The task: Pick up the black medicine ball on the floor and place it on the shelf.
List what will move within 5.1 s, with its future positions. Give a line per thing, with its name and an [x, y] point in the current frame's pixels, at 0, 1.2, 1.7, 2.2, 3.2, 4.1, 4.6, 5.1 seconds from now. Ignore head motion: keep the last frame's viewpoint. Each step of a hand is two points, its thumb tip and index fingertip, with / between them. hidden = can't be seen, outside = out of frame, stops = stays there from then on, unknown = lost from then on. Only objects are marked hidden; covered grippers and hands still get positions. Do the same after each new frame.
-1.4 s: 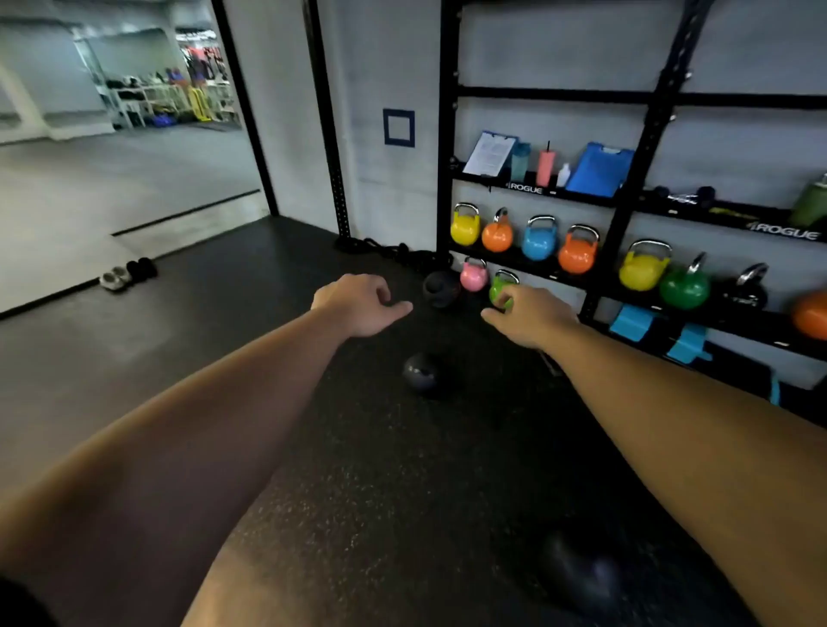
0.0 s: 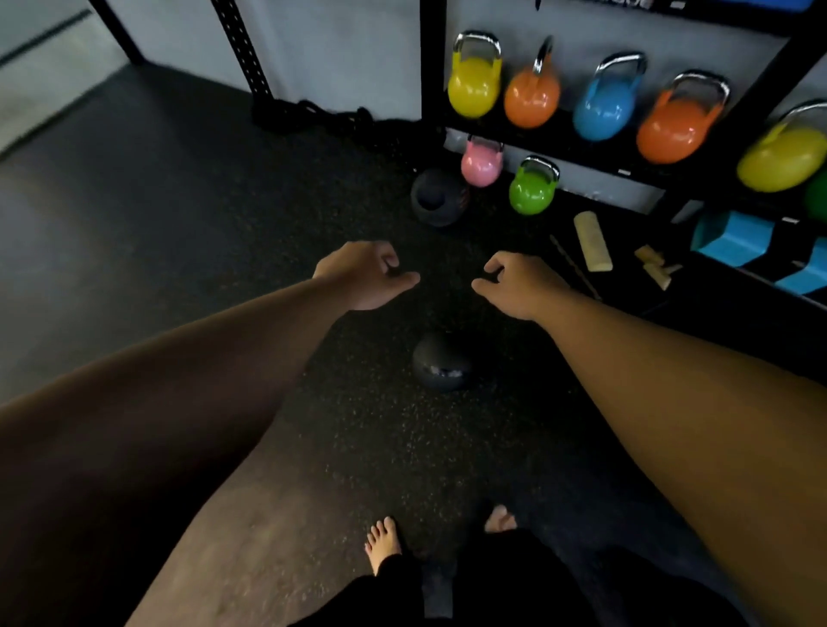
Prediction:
small black medicine ball marked 6: [442, 361] [442, 361] [444, 360] [435, 280] outside outside outside outside
left hand: [421, 272]/[397, 265] [436, 321]/[423, 342] [431, 328]/[428, 353] [421, 248]/[409, 264] outside outside outside outside
right hand: [470, 282]/[485, 273] [444, 323]/[459, 333] [444, 325]/[455, 333] [441, 250]/[449, 254] outside outside outside outside

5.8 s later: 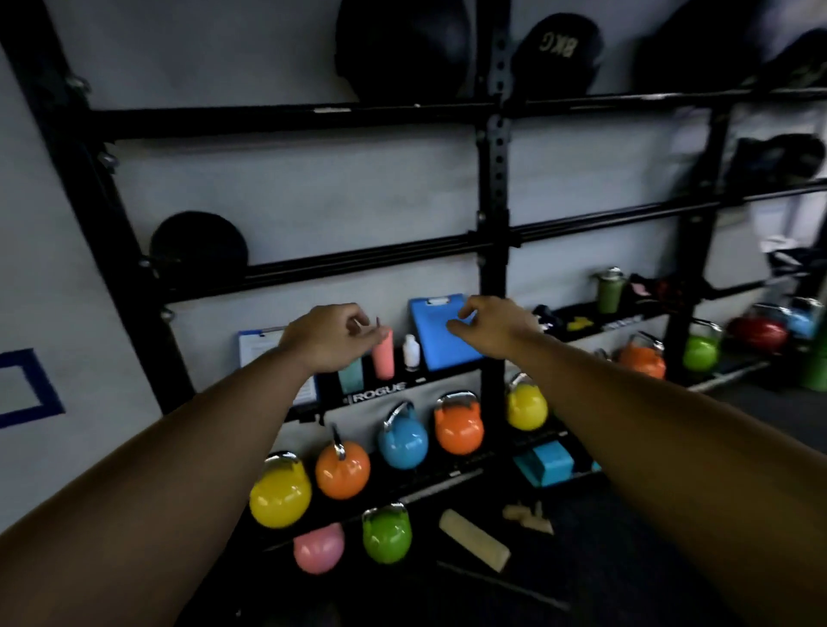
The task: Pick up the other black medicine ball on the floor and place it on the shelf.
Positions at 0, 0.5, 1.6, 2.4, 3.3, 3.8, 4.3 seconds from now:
left hand: [388, 330]/[370, 329] [665, 475]/[621, 457] outside outside outside outside outside
right hand: [448, 323]/[460, 318] [725, 470]/[726, 464] outside outside outside outside outside

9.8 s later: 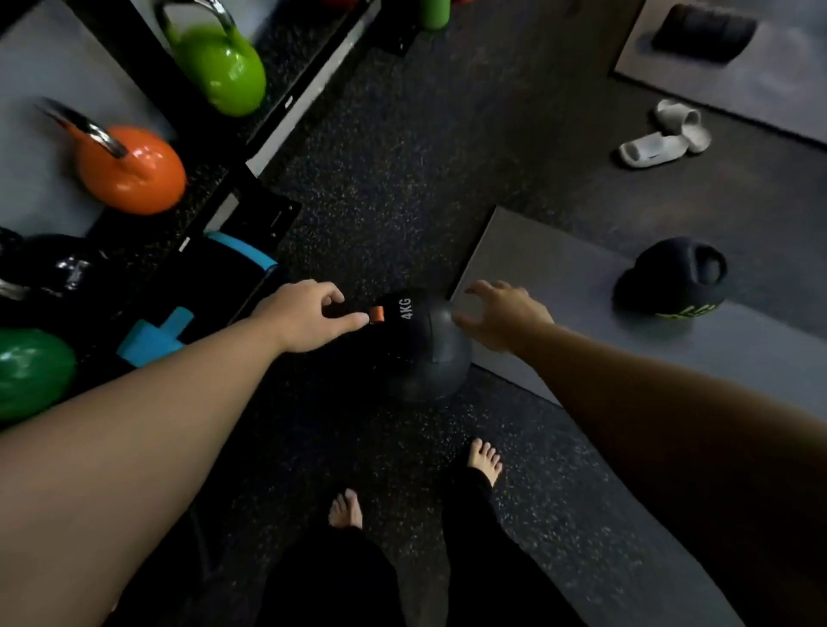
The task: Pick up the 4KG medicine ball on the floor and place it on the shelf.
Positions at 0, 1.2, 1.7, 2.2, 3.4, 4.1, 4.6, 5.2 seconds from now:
black 4KG medicine ball with orange tab: [413, 345] [413, 345] [413, 345] [414, 352] [340, 289] outside hidden hidden
left hand: [370, 316]/[344, 303] [379, 315]/[366, 316] [382, 307]/[369, 312] [342, 401]/[335, 410] [256, 278]/[288, 292] unknown
right hand: [451, 312]/[467, 287] [419, 296]/[433, 292] [419, 297]/[432, 288] [416, 300]/[434, 287] [332, 237]/[344, 210] unknown

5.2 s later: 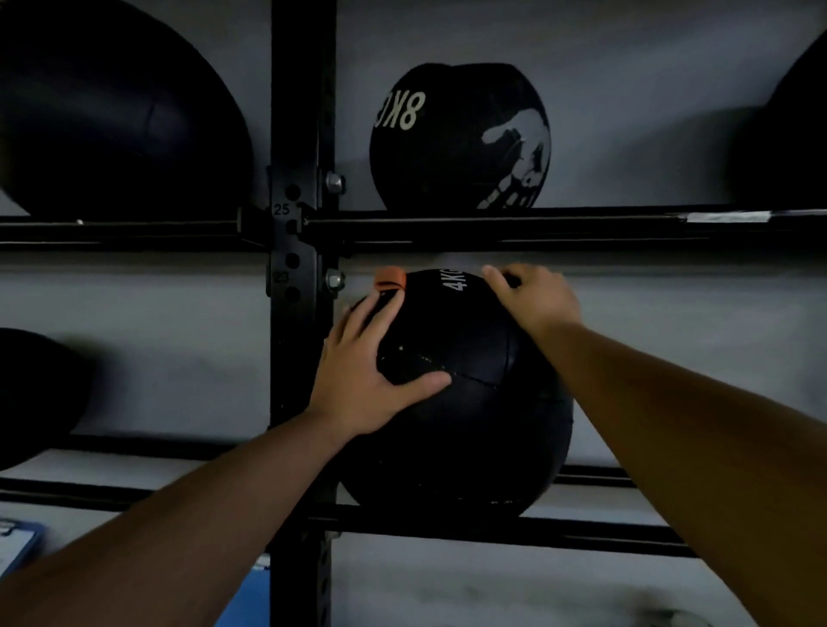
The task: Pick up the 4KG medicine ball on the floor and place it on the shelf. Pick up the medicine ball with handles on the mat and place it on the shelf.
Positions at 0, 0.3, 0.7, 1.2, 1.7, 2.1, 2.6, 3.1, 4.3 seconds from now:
black 4KG medicine ball with orange tab: [450, 398] [441, 392] [476, 395] stops
left hand: [443, 372]/[405, 290] [421, 369]/[386, 294] [504, 404]/[480, 356] unknown
right hand: [483, 266]/[493, 279] [483, 293]/[485, 283] [631, 361]/[629, 342] unknown

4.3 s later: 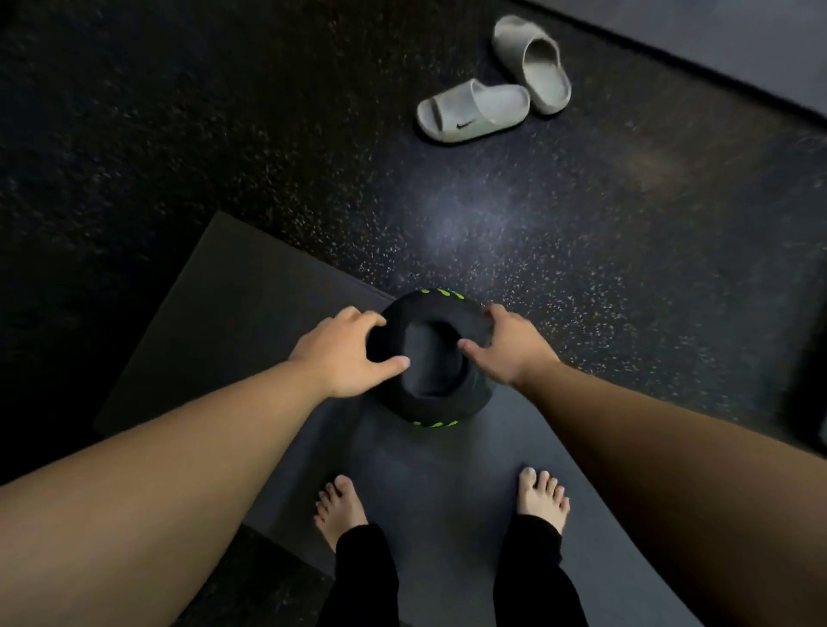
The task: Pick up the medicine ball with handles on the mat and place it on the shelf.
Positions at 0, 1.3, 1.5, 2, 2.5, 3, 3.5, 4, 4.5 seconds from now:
left hand: [415, 360]/[386, 320] outside unknown

